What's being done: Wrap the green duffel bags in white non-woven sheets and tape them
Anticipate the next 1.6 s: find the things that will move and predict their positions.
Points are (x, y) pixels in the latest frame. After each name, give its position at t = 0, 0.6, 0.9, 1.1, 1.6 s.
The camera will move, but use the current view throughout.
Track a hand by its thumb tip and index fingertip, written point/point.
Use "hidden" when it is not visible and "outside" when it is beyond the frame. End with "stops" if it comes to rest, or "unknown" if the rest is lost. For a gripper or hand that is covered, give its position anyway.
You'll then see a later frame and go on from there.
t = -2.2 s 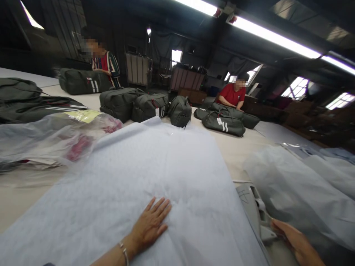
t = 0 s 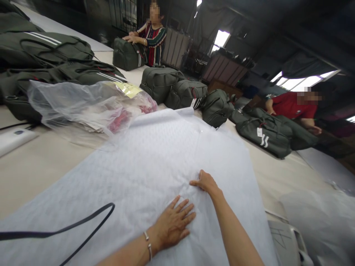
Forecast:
white non-woven sheet: (177, 188) (177, 188) (177, 188) (177, 188) (164, 209)
piece of clear tape: (194, 178) (196, 183) (185, 176) stops
left hand: (190, 233)/(196, 214) (190, 233)/(196, 215) (191, 231)/(197, 213) (190, 233)/(195, 217) outside
right hand: (191, 182)/(198, 178) (202, 185)/(204, 186) outside outside outside

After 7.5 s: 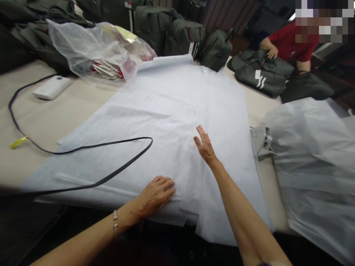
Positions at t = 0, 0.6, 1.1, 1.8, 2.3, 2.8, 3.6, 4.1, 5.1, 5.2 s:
white non-woven sheet: (173, 134) (174, 140) (177, 140) (176, 139) (175, 138) (175, 139) (177, 140) (178, 140) (171, 146) (170, 146)
left hand: (172, 195)/(175, 190) (190, 200)/(188, 199) (183, 200)/(183, 204) (188, 206)/(183, 199) (189, 193)/(187, 194) (188, 202)/(187, 206) (174, 203)/(180, 199) (177, 192)/(176, 194) (180, 194)/(180, 189) (182, 197)/(181, 189)
right hand: (194, 140)/(196, 129) (189, 172)/(185, 161) (188, 173)/(185, 162) (188, 174)/(185, 162) (188, 174)/(186, 162) (188, 174)/(185, 162) (187, 175)/(185, 162) (188, 204)/(190, 179) (190, 193)/(188, 193) (190, 194)/(190, 194)

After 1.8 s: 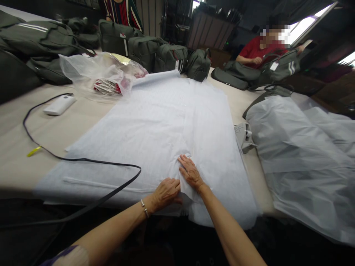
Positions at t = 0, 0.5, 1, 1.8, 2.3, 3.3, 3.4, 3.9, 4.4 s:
left hand: (183, 197)/(178, 191) (181, 183)/(180, 185) (182, 192)/(181, 195) (169, 194)/(174, 189) (171, 184)/(171, 186) (173, 184)/(173, 179) (175, 186)/(174, 179) (170, 178)/(172, 179) (175, 192)/(177, 192)
right hand: (181, 168)/(178, 159) (181, 168)/(178, 159) (180, 168)/(178, 158) (180, 169)/(178, 159) (179, 190)/(180, 168) (181, 181)/(180, 182) (181, 182)/(182, 182) (191, 180)/(189, 173) (189, 177)/(186, 174)

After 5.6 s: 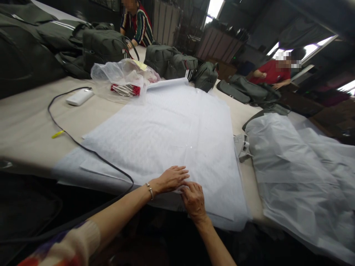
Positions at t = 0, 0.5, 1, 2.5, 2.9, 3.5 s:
piece of clear tape: hidden hidden hidden (249, 156) (245, 166) (178, 192)
left hand: (184, 183)/(186, 180) (180, 184)/(184, 181) (178, 191)/(182, 190) stops
right hand: (184, 190)/(180, 191) (188, 203)/(186, 203) (187, 195)/(181, 194) (253, 153)/(251, 156) (241, 167)/(243, 170) (180, 196)/(179, 186)

